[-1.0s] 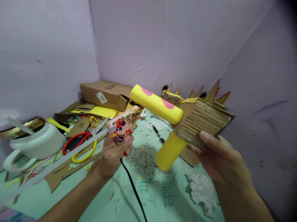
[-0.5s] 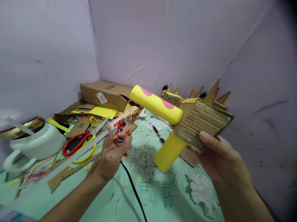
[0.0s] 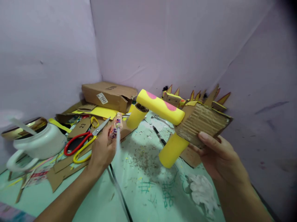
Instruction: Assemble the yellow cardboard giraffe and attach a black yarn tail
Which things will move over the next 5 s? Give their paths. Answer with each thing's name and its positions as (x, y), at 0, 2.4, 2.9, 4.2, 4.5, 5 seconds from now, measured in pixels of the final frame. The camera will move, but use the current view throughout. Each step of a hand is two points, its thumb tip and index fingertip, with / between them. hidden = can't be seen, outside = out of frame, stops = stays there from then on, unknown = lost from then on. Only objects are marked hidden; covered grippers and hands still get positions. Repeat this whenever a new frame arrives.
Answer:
colorful patterned hot glue gun: (117, 125) (107, 130) stops
yellow cardboard giraffe with pink spots: (187, 122) hidden (175, 129) stops
short yellow paper tube leg: (136, 117) (136, 137) stops
left hand: (119, 133)/(117, 127) (145, 134)/(143, 123) (140, 129)/(135, 107) (144, 125)/(143, 116) stops

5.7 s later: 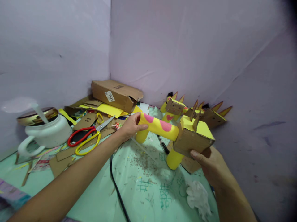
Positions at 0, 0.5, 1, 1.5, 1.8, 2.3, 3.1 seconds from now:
left hand: (151, 127)/(149, 118) (150, 127)/(149, 118) (150, 127)/(148, 118) (150, 127)/(148, 118) (150, 127)/(149, 119) (150, 127)/(149, 119) (143, 133)/(142, 114)

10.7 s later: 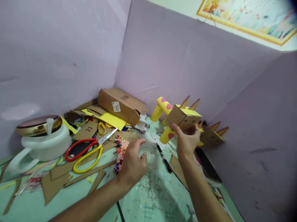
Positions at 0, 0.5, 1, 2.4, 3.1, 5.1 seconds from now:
yellow cardboard giraffe with pink spots: (174, 118) (161, 116) (162, 117) stops
left hand: (143, 153)/(146, 141) (143, 157)/(149, 145) (142, 157)/(148, 145) (133, 135)/(129, 132) (120, 135)/(114, 139) (185, 158)/(177, 152)
right hand: (175, 123)/(192, 122) (158, 117)/(173, 117) (156, 118)/(175, 118) (242, 185)/(237, 182) (197, 167)/(195, 164) outside

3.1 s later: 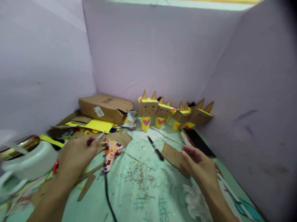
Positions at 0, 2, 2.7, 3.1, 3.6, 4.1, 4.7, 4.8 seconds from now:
crumpled white tissue: (195, 202) (195, 202) (147, 198) (118, 196) (86, 146) (113, 165) hidden hidden
rectangular brown cardboard scrap: (122, 138) (122, 138) (122, 138) (122, 138) (122, 138) (122, 138) (116, 147) (115, 147)
left hand: (96, 139)/(94, 144) (169, 143)/(163, 139) (107, 165)/(110, 161) (122, 197)/(127, 187) (84, 152)/(94, 144) (113, 173)/(110, 164) (107, 161)/(108, 158) (98, 155)/(99, 148)
right hand: (180, 149)/(181, 147) (216, 215)/(208, 213) unknown

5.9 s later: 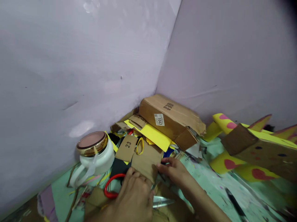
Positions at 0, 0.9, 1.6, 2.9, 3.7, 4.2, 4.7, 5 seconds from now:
scissors with red and yellow handles: (132, 192) (131, 194) (131, 193) (118, 189) stops
black yarn: hidden (139, 161) (138, 158) hidden hidden hidden outside (158, 163)
rectangular brown cardboard scrap: (148, 162) (165, 174) (173, 164) stops
left hand: (150, 191)/(149, 196) (145, 186)/(146, 192) (146, 186)/(146, 193) (159, 179)/(169, 174) (188, 192)/(190, 181) outside (223, 209)/(211, 207) (152, 139)/(153, 146)
right hand: (157, 165)/(159, 166) (179, 170)/(181, 177) (144, 161)/(141, 161) unknown

